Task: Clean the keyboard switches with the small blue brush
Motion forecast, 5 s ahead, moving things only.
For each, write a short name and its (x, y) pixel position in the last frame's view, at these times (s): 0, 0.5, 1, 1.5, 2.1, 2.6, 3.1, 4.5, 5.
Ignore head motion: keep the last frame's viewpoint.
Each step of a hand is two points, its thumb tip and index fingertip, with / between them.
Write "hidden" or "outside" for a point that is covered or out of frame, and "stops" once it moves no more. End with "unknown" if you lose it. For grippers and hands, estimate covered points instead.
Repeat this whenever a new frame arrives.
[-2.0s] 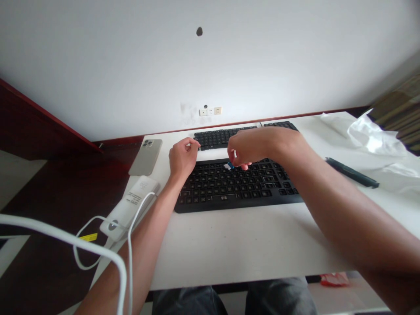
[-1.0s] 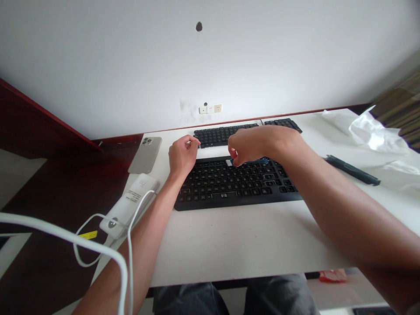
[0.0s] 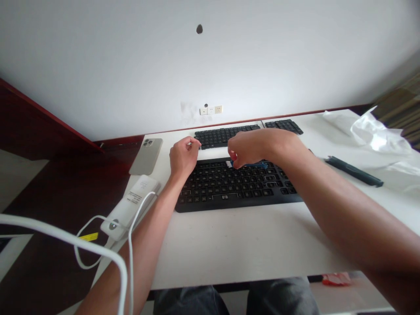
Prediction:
small blue brush with white bristles: (234, 164) (233, 164) (234, 164) (235, 163) (236, 163) (236, 162) (236, 163) (228, 163) (255, 148)
right hand: (236, 167)/(234, 162) (236, 168)/(236, 163) (238, 167)/(237, 163) (237, 166)/(237, 162) (239, 167)/(238, 162) (238, 165)/(238, 160) (237, 166)/(237, 161) (232, 161)/(232, 159) (250, 148)/(254, 142)

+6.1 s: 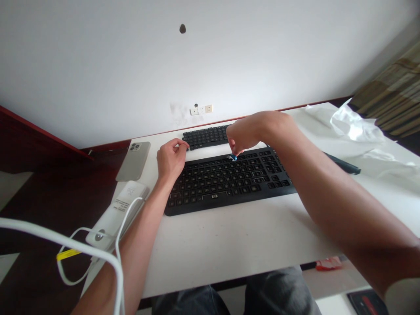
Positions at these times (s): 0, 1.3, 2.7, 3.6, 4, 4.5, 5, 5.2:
small blue brush with white bristles: (235, 157) (251, 148) (238, 155) (225, 158) (244, 145) (258, 146) (250, 152) (249, 147)
right hand: (237, 154)/(236, 152) (252, 149)/(253, 148) (242, 153)/(236, 154) (229, 154)/(223, 156) (246, 145)/(243, 146) (259, 143)/(258, 144) (248, 155)/(248, 148) (249, 150)/(248, 146)

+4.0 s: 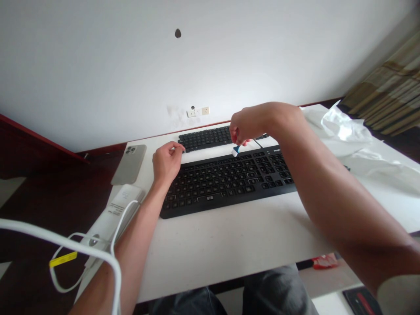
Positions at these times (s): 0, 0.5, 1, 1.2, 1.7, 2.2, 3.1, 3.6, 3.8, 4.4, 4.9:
small blue brush with white bristles: (238, 147) (252, 148) (244, 153) (243, 149) (245, 149) (222, 103) (264, 150) (264, 155) (263, 158) (264, 143) (268, 142)
right hand: (239, 147)/(237, 147) (252, 145)/(251, 146) (242, 157)/(242, 149) (243, 152)/(242, 148) (243, 151)/(243, 147) (232, 100)/(223, 108) (268, 152)/(264, 152) (263, 159)/(260, 160) (263, 159)/(261, 161) (262, 147)/(254, 146) (267, 142)/(262, 146)

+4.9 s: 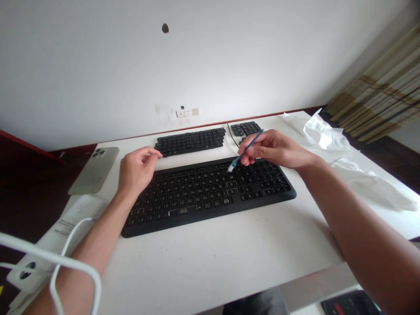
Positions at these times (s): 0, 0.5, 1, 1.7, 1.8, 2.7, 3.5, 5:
small blue brush with white bristles: (245, 151) (244, 163) (242, 161) (244, 157) (244, 163) (238, 160) (243, 162) (246, 135)
right hand: (244, 151)/(240, 154) (240, 153)/(244, 170) (238, 150)/(248, 166) (239, 149)/(249, 166) (238, 152)/(249, 168) (234, 155)/(247, 167) (236, 149)/(249, 166) (247, 127)/(240, 139)

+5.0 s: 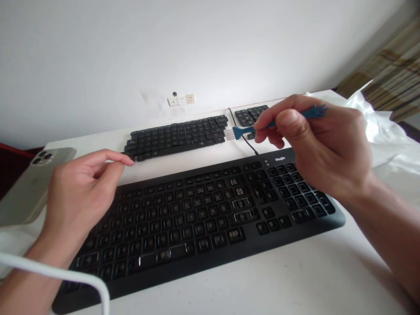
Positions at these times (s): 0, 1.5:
small blue brush with white bristles: (272, 124) (255, 152)
right hand: (278, 107)/(258, 132) (262, 136)/(258, 165)

